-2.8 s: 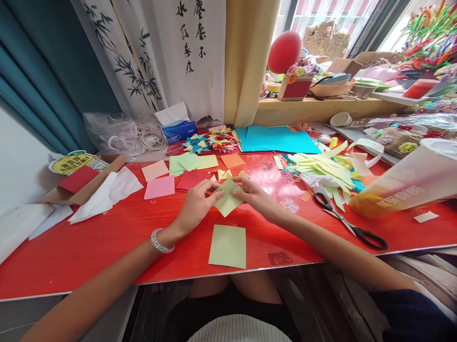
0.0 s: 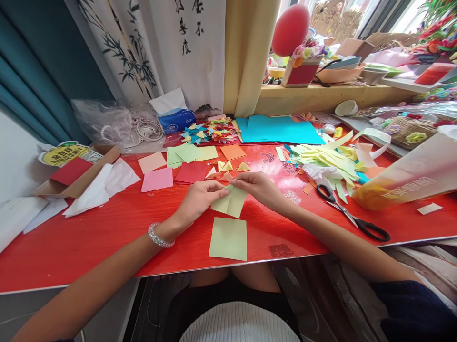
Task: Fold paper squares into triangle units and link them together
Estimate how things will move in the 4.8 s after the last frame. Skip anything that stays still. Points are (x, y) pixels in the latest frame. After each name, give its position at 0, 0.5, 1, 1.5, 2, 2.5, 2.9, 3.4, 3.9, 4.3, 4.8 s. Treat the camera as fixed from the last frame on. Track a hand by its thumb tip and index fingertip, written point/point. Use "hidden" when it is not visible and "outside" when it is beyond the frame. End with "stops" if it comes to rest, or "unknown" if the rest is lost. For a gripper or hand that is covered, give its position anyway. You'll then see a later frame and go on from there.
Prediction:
light green origami paper: (231, 201) (229, 207) (229, 200) (227, 194) (224, 193) (223, 196) (226, 197) (229, 196) (229, 199) (229, 203) (227, 208)
left hand: (232, 190)/(231, 192) (233, 191)/(230, 197) (229, 188)/(228, 194) (225, 180)/(227, 183) (224, 180)/(227, 182) (224, 178)/(228, 181) (225, 182)/(228, 183) (230, 188)/(231, 184) (229, 191)/(225, 187) (231, 194)/(224, 193) (228, 186)/(226, 195)
right hand: (231, 181)/(233, 190) (229, 186)/(231, 193) (231, 181)/(229, 184) (236, 181)/(225, 174) (231, 181)/(219, 177) (233, 187)/(221, 178) (228, 186)/(221, 182) (230, 183)/(226, 191) (227, 187)/(234, 196) (227, 189)/(231, 198) (224, 194)/(233, 202)

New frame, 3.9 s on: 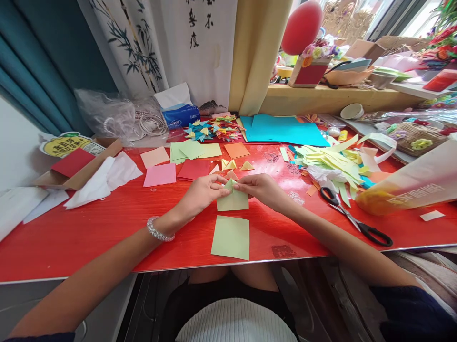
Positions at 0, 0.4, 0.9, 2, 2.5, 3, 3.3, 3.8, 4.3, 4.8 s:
light green origami paper: (233, 198) (233, 201) (231, 206) (232, 191) (232, 169) (233, 179) (233, 187) (239, 184) (242, 190) (245, 190)
left hand: (234, 189)/(229, 185) (235, 193)/(228, 191) (233, 185)/(230, 193) (232, 184)/(228, 185) (222, 170)/(218, 171) (228, 176)/(223, 178) (227, 177)/(227, 170) (229, 177)/(231, 165) (228, 186)/(241, 175) (234, 191)/(242, 179)
right hand: (232, 185)/(238, 194) (232, 187)/(235, 196) (229, 192)/(237, 201) (234, 185)/(237, 188) (238, 174)/(232, 177) (235, 183)/(234, 182) (236, 179)/(235, 185) (240, 174)/(234, 177) stops

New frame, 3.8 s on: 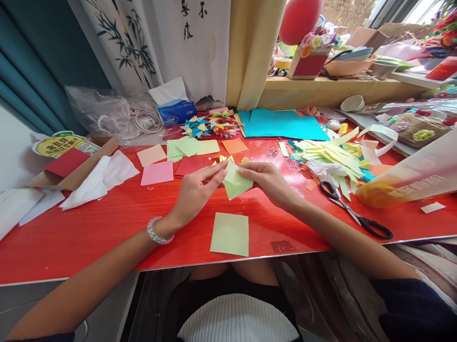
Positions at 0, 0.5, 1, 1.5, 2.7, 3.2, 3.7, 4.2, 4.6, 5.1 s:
light green origami paper: (236, 181) (240, 186) (243, 186) (240, 189) (241, 191) (238, 192) (238, 192) (238, 194) (236, 185) (236, 190)
left hand: (227, 173)/(228, 161) (226, 183)/(238, 171) (232, 188)/(240, 175) (232, 176)/(231, 184) (236, 188)/(234, 189) (235, 182)/(234, 189) (235, 187)/(234, 189) (237, 190)/(228, 196) (235, 184)/(228, 191) (234, 184)/(230, 190)
right hand: (238, 170)/(232, 173) (238, 169)/(233, 177) (239, 168)/(234, 174) (238, 170)/(234, 175) (236, 174)/(236, 180) (234, 175)/(233, 179) (233, 175)/(236, 182) (233, 177)/(234, 183) (229, 188)/(230, 190) (229, 194)/(233, 196)

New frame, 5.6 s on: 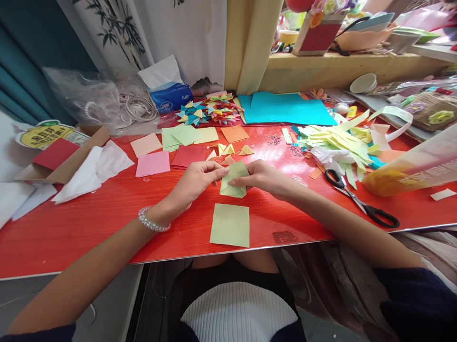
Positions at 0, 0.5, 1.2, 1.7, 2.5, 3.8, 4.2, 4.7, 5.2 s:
light green origami paper: (234, 180) (232, 175) (229, 177) (231, 186) (233, 188) (230, 195) (228, 161) (233, 167) (229, 168)
left hand: (232, 169)/(226, 180) (233, 171)/(223, 180) (231, 170)/(224, 178) (234, 176)/(227, 182) (234, 183)/(226, 190) (233, 175)/(227, 182) (218, 155)/(216, 159) (231, 169)/(229, 174) (231, 167)/(230, 166)
right hand: (228, 186)/(231, 187) (229, 172)/(226, 176) (234, 167)/(226, 169) (233, 174)/(229, 175) (231, 177)/(233, 180) (227, 185)/(236, 189) (236, 158)/(231, 170) (234, 160)/(237, 170) (232, 168)/(226, 165)

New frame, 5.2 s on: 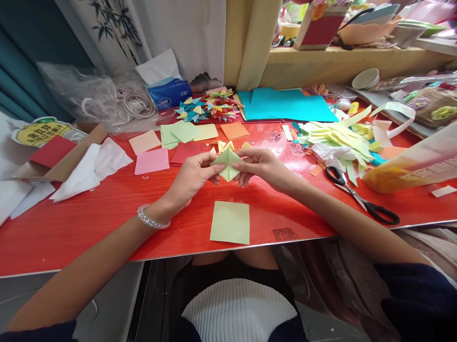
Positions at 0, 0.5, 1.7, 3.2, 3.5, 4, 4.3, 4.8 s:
light green origami paper: (228, 165) (231, 163) (224, 165) (224, 174) (230, 162) (232, 161) (228, 157) (230, 158)
left hand: (231, 164)/(230, 163) (227, 163)/(230, 157) (226, 165)/(233, 146) (226, 165)/(223, 175) (228, 163)/(226, 155) (228, 160)/(227, 151) (223, 157)/(225, 149) (223, 159)/(228, 150)
right hand: (232, 165)/(226, 162) (237, 161)/(233, 158) (227, 170)/(230, 172) (226, 172)/(230, 178) (231, 161)/(235, 166) (239, 154)/(237, 152) (237, 158)/(233, 147) (239, 154)/(237, 151)

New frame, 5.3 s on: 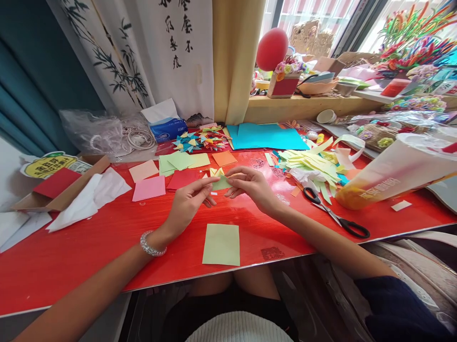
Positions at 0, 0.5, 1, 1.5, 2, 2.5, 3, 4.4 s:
light green origami paper: (221, 184) (221, 185) (219, 186) (218, 191) (217, 191) (217, 192) (216, 196) (217, 192)
left hand: (214, 187)/(219, 179) (214, 188)/(221, 185) (215, 185)/(214, 186) (220, 188)/(219, 186) (220, 189)/(220, 188) (222, 191)/(221, 195) (223, 194)/(218, 204) (220, 188)/(215, 195)
right hand: (228, 180)/(227, 178) (228, 182)/(225, 181) (224, 183)/(224, 185) (222, 188)/(224, 187) (222, 189)/(225, 187) (221, 191)/(227, 189) (220, 193)/(226, 189) (217, 193)/(221, 201)

